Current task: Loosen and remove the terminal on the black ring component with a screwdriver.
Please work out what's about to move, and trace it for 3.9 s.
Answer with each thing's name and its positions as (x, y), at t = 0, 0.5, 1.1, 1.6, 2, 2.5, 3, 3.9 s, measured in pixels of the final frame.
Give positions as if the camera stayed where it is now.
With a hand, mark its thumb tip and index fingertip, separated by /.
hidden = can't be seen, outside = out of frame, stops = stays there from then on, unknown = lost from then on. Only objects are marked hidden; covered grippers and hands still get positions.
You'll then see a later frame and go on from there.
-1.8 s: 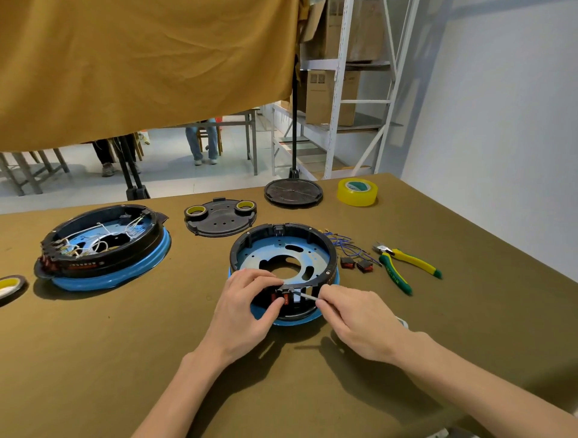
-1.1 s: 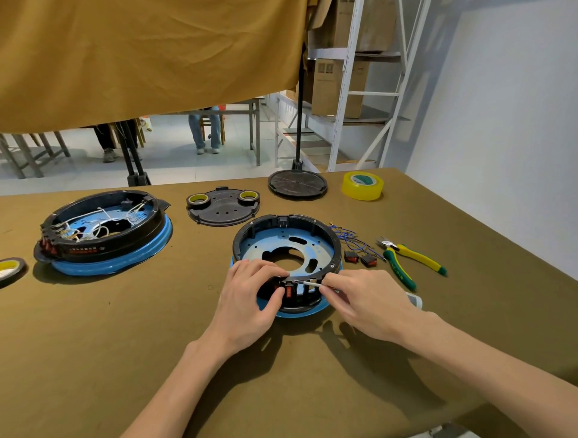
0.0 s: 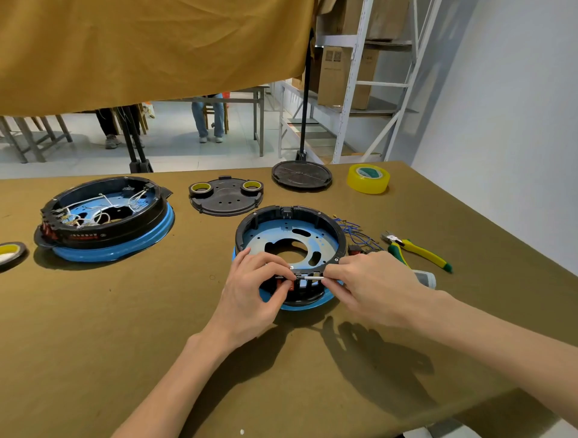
gray-handled screwdriver: (370, 279) (369, 269) (370, 275) (360, 298) (361, 292) (366, 288) (367, 272) (364, 254)
left hand: (287, 282)/(292, 277) (285, 282)/(292, 275) (283, 284)/(291, 275) (289, 285)/(294, 277) (282, 283)/(293, 265) (282, 285)/(293, 265) stops
right hand: (323, 274)/(331, 282) (322, 271)/(335, 278) (321, 273)/(336, 281) (320, 292)/(328, 298) (316, 287)/(336, 302) (310, 285)/(338, 300) (309, 280)/(339, 272) (308, 272)/(333, 267)

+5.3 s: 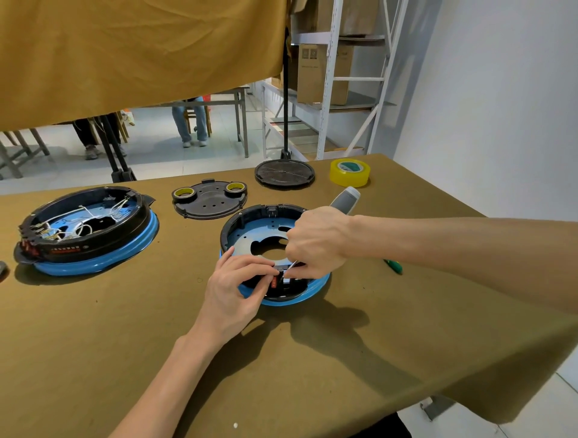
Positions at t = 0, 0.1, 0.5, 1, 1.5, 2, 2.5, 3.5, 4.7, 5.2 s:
gray-handled screwdriver: (323, 230) (326, 234) (334, 252) (353, 287) (353, 284) (353, 284) (353, 284) (334, 276) (335, 236) (329, 238)
red and black rocker switch: (275, 282) (274, 282) (273, 280) (276, 281) (289, 279) (343, 245) (345, 250) stops
left hand: (266, 280)/(274, 271) (266, 280)/(273, 271) (266, 278)/(274, 268) (267, 277)/(274, 268) (274, 280)/(285, 266) (271, 279)/(285, 266) (273, 280)/(286, 267) (264, 277)/(273, 259) (269, 283)/(277, 269) (272, 285)/(279, 273)
right hand: (280, 270)/(313, 253) (282, 271)/(316, 255) (292, 275)/(305, 257) (315, 291)/(326, 289) (278, 284)/(295, 279) (340, 249)/(353, 251) (345, 253)/(344, 243) (313, 275)/(335, 279) (292, 263)/(297, 240) unknown

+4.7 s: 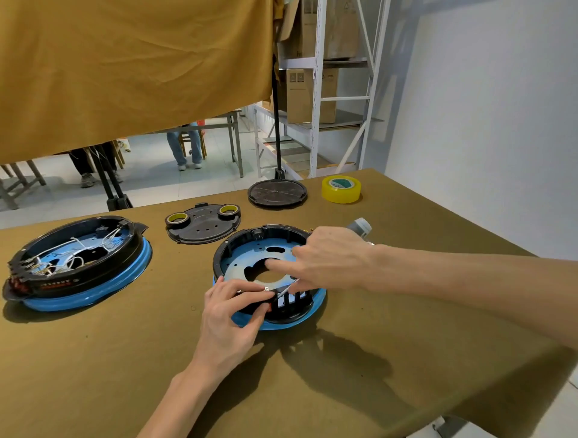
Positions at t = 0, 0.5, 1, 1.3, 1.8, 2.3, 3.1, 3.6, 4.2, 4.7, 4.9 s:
gray-handled screwdriver: (325, 257) (320, 259) (315, 262) (317, 262) (317, 266) (315, 277) (331, 294) (348, 309) stops
red and black rocker switch: (269, 307) (269, 307) (269, 308) (270, 307) (271, 307) (270, 305) (269, 306) (271, 310) (285, 309) (354, 266) (353, 266)
left hand: (264, 308)/(270, 293) (267, 309)/(272, 297) (266, 307)/(272, 295) (264, 307)/(272, 295) (265, 307)/(272, 290) (267, 301)/(271, 290) (265, 302)/(268, 292) (266, 304)/(270, 296) (257, 296)/(269, 287) (265, 299)/(269, 284) (266, 298)/(269, 284)

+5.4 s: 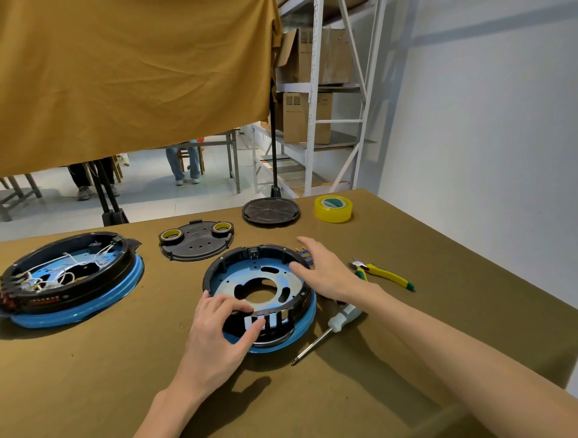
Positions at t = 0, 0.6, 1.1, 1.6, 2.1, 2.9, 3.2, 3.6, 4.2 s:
blue round base with black ring: (259, 296) (244, 311) (245, 312) (246, 311) (247, 304) stops
small black power socket terminal: (254, 253) (269, 266) (277, 320) (265, 324) (266, 318) (266, 314) (264, 312) (265, 302) (337, 281)
left hand: (260, 320)/(254, 311) (272, 326)/(266, 306) (255, 313)/(254, 303) (273, 321)/(277, 312) (275, 310)/(274, 307) (270, 309)/(273, 303) (260, 301)/(268, 302) (263, 298)/(268, 288) (274, 315)/(271, 313)
right hand: (290, 263)/(297, 237) (280, 274)/(280, 252) (278, 271)/(273, 272) (280, 280)/(279, 310) (281, 274)/(286, 305) (280, 274)/(284, 306) (281, 274)/(285, 305) (270, 295)/(269, 304) (335, 269)/(338, 273)

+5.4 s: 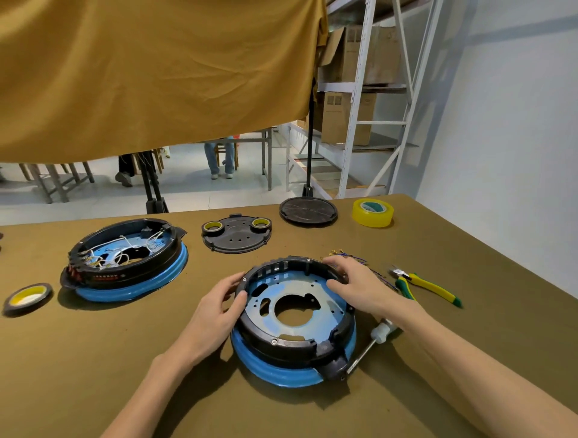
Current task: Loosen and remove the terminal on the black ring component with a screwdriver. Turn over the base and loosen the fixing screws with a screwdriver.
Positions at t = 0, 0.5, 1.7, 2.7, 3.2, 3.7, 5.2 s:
blue round base with black ring: (293, 319) (284, 314) (283, 318) (277, 310) (284, 292) (287, 306) (282, 289)
left hand: (248, 290)/(245, 269) (235, 275)/(247, 257) (252, 286)/(252, 262) (237, 296)/(241, 306) (243, 223)/(256, 221) (236, 254)/(253, 253) (249, 302)/(235, 283)
right hand: (327, 279)/(321, 259) (324, 280)/(313, 256) (311, 282)/(308, 259) (320, 275)/(309, 268) (326, 228)/(317, 239) (316, 241)/(310, 244) (327, 301)/(330, 284)

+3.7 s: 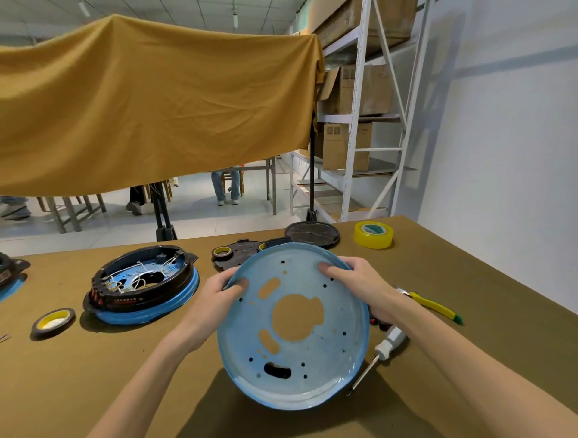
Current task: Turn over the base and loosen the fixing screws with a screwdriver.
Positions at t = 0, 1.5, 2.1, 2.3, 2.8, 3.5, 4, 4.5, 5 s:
blue round base with black ring: (294, 323) (288, 308) (298, 291) (298, 283) (310, 276) (286, 309) (285, 314) (287, 313) (314, 337)
gray-handled screwdriver: (380, 354) (380, 354) (380, 354) (380, 354) (380, 354) (380, 354) (379, 354) (397, 335) (315, 275)
left hand: (246, 276)/(262, 274) (259, 320)/(245, 303) (268, 319)/(239, 270) (271, 302)/(247, 255) (276, 266)/(276, 260) (262, 318)/(270, 355) (246, 315)/(246, 345) (248, 315)/(239, 333) (260, 330)/(263, 358)
right hand: (318, 262)/(313, 265) (331, 320)/(334, 303) (342, 271)/(335, 291) (343, 243)/(340, 249) (320, 260)/(335, 231) (297, 359)/(285, 318) (375, 324)/(400, 318) (386, 314)/(393, 312) (316, 231)/(308, 244)

